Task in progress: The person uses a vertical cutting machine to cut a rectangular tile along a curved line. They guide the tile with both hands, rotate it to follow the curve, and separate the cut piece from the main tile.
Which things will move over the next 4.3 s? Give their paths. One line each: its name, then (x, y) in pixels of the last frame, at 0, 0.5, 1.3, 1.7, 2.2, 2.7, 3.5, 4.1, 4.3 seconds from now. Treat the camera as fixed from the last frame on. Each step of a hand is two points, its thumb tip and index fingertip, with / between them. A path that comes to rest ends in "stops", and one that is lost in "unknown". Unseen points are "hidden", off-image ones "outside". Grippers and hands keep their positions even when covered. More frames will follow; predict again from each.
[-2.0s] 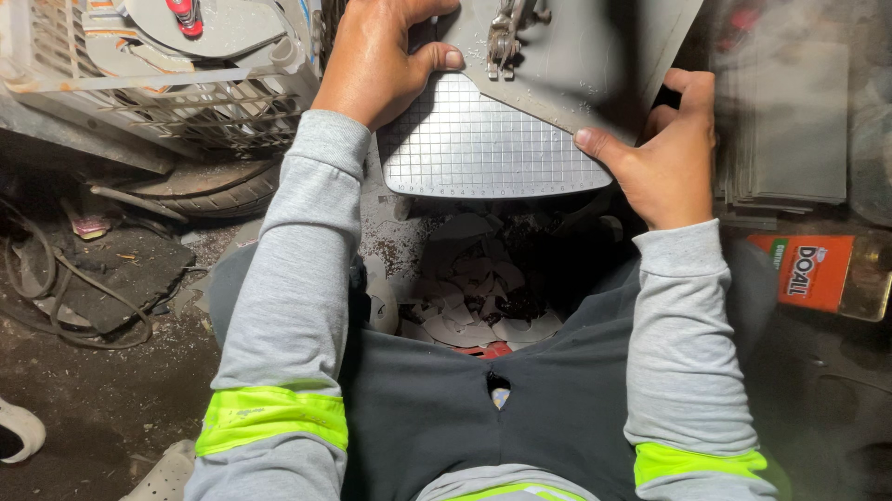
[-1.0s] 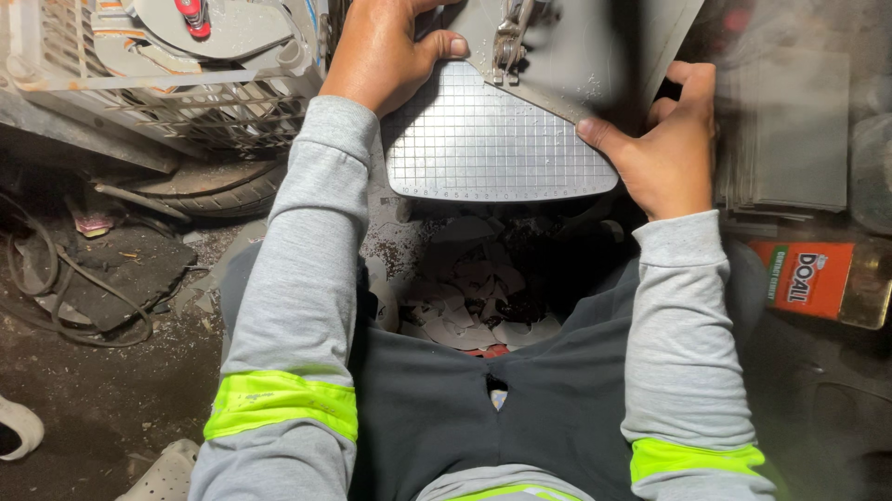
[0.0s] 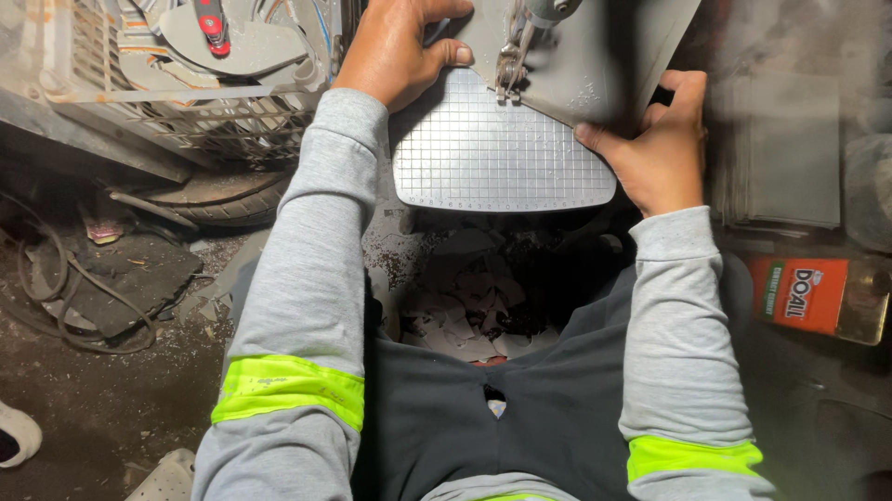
large grey tile sheet: (592, 63) (598, 43) (602, 110) (584, 172) (560, 173) (547, 170) (547, 168) stops
curved grey tile offcut: hidden (467, 24) (478, 288) hidden hidden hidden hidden hidden hidden
left hand: (474, 53)/(465, 5) outside (457, 270)/(460, 263) (493, 276)/(482, 262) (494, 240)/(474, 167) (478, 229)/(459, 160) (479, 227)/(457, 163) (485, 222)/(461, 160) (485, 222)/(461, 162)
right hand: (583, 128)/(659, 84) (622, 117)/(628, 103) (687, 144)/(666, 129) (677, 171)/(654, 161) (602, 259)/(636, 159) (587, 261)/(624, 160) (587, 258)/(625, 156) (589, 256)/(625, 153) (592, 252)/(628, 151)

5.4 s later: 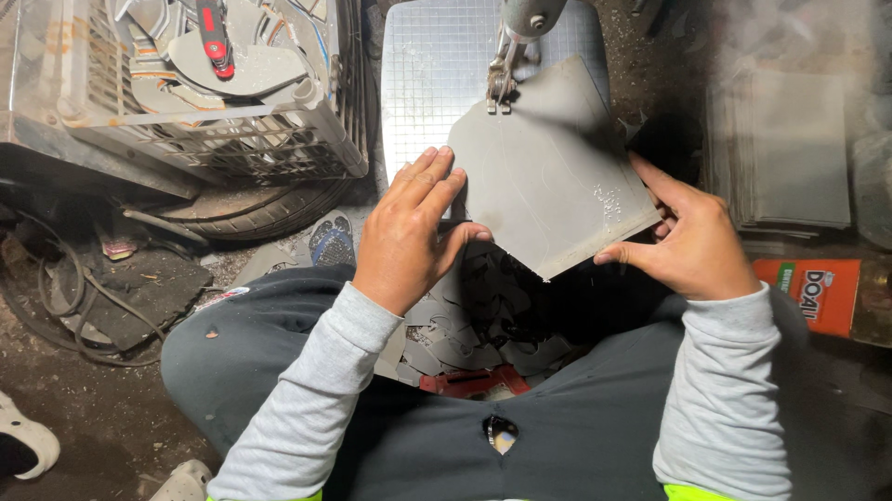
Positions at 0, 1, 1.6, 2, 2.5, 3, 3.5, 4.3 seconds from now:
large grey tile sheet: (551, 170) (546, 161) (545, 154) (544, 148) (546, 141) (546, 133) (546, 126) (544, 121)
left hand: (487, 232)/(459, 171) (485, 221)/(459, 158) (483, 213)/(456, 149) (483, 209)/(455, 143) (485, 198)/(455, 134) (485, 191)/(456, 127) (484, 186)/(456, 122) (484, 177)/(454, 114)
right hand: (596, 256)/(627, 154) (591, 250)/(622, 150) (588, 245)/(623, 145) (588, 239)/(626, 136) (589, 232)/(633, 128) (587, 224)/(633, 121) (588, 222)/(632, 119) (590, 211)/(642, 117)

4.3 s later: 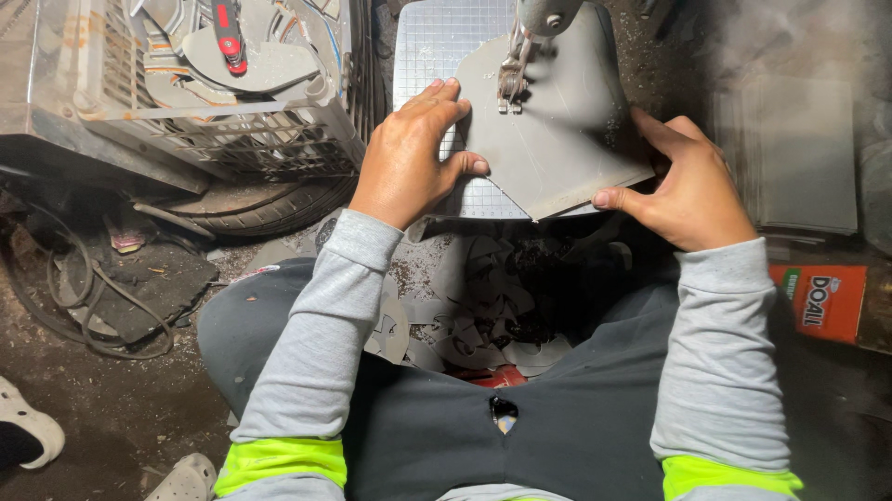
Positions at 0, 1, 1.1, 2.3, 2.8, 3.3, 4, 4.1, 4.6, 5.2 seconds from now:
large grey tile sheet: (549, 114) (546, 108) (544, 106) (541, 112) (541, 108) (542, 103) (546, 94) stops
left hand: (489, 168)/(462, 106) (504, 203)/(476, 166) (517, 216)/(483, 173) (490, 188)/(470, 146) (492, 184)/(471, 142) (495, 179)/(472, 137) (495, 166)/(473, 124) (495, 163)/(473, 123) (492, 154)/(472, 116) (486, 145)/(470, 107)
right hand: (592, 203)/(643, 113) (574, 194)/(634, 120) (574, 195)/(632, 123) (573, 203)/(609, 165) (575, 196)/(611, 169) (576, 190)/(606, 163) (577, 180)/(606, 154) (576, 180)/(604, 152) (574, 174)/(602, 143) (570, 169)/(600, 140)

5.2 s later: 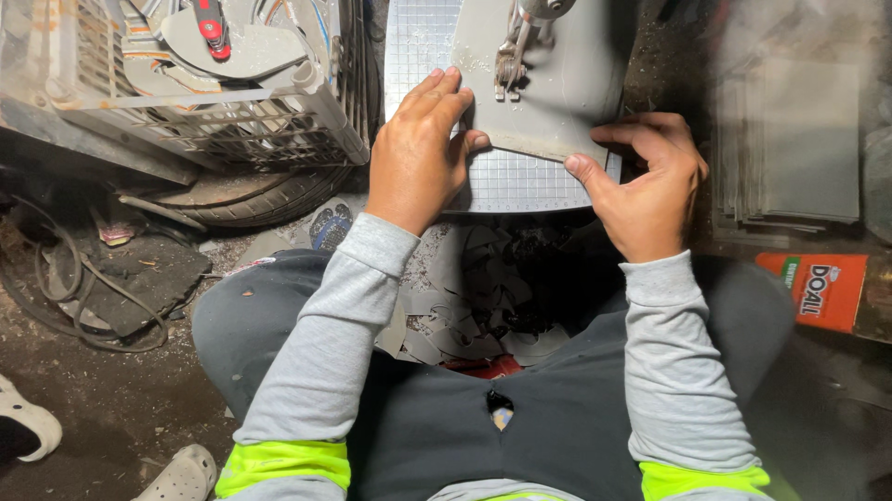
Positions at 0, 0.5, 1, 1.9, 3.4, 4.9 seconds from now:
large grey tile sheet: (548, 78) (550, 76) (557, 74) (570, 69) (582, 72) (590, 68)
left hand: (481, 137)/(465, 97) (469, 120)/(464, 85) (483, 113)/(465, 75) (480, 103)/(470, 60) (489, 98)/(476, 61) (491, 64)/(492, 24)
right hand: (569, 162)/(601, 132) (564, 158)/(595, 133) (579, 156)/(597, 141) (578, 170)/(588, 151) (585, 132)/(612, 92) (572, 136)/(630, 108)

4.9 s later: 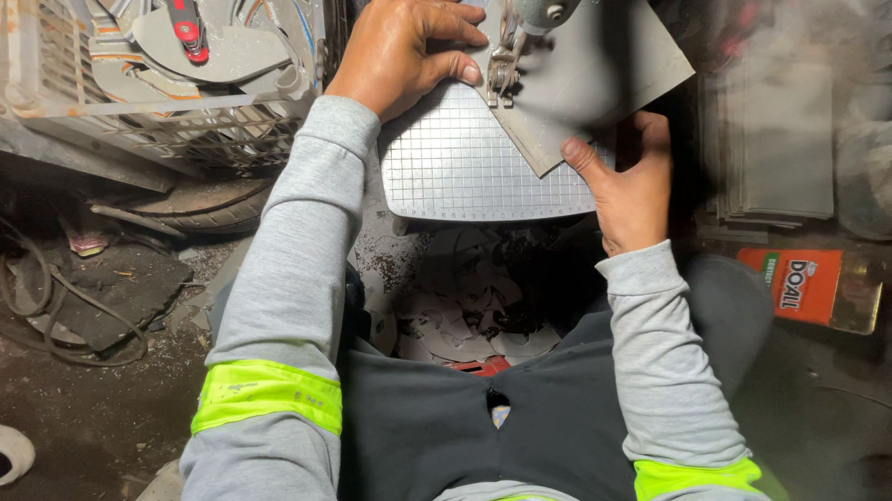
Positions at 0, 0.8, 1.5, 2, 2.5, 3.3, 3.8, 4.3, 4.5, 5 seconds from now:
large grey tile sheet: (580, 78) (583, 80) (577, 83) (579, 86) (582, 84) (580, 78) (578, 66) (580, 62) (579, 61) (748, 101)
left hand: (480, 74)/(479, 34) (481, 65)/(484, 27) (523, 178)/(509, 157) (517, 175)/(508, 160) (515, 173)/(507, 164) (525, 159)/(516, 158) (529, 151)/(517, 157) (529, 148)/(513, 158) (524, 149)/(515, 151) (418, 36)/(409, 58)
right hand: (562, 145)/(619, 117) (609, 142)/(681, 52) (596, 149)/(662, 75) (595, 155)/(681, 86) (595, 154)/(686, 91) (601, 142)/(679, 68) (600, 121)/(676, 40) (596, 119)/(673, 40) (594, 119)/(677, 40) (825, 138)/(817, 104)

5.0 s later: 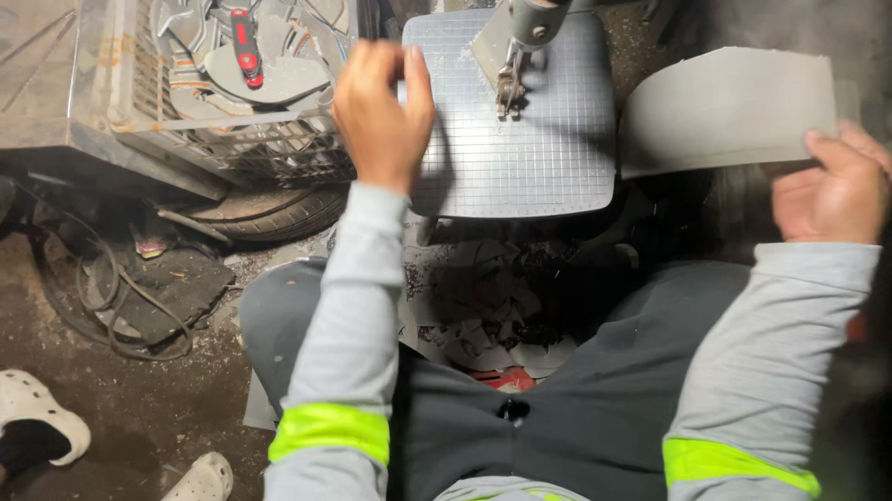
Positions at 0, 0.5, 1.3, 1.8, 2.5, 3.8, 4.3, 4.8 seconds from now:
large grey tile sheet: (732, 111) (681, 184) (683, 208) (570, 204) (574, 191) (564, 128) (567, 115) (570, 114)
angular grey tile offcut: (491, 49) (469, 51) (372, 156) hidden hidden hidden hidden hidden
left hand: (428, 60)/(421, 79) (479, 30)/outside (362, 211)/(348, 140) (489, 283)/(509, 240) (512, 228)/(515, 206) (482, 158)/(485, 147) (483, 153)/(489, 141) (485, 156)/(494, 142)
right hand: (805, 142)/(795, 111) (759, 152)/(753, 137) (758, 151)/(754, 143) (571, 136)/(571, 127) (587, 260)/(631, 158) (574, 202)/(593, 89) (581, 192)/(592, 79) (588, 187)/(596, 77)

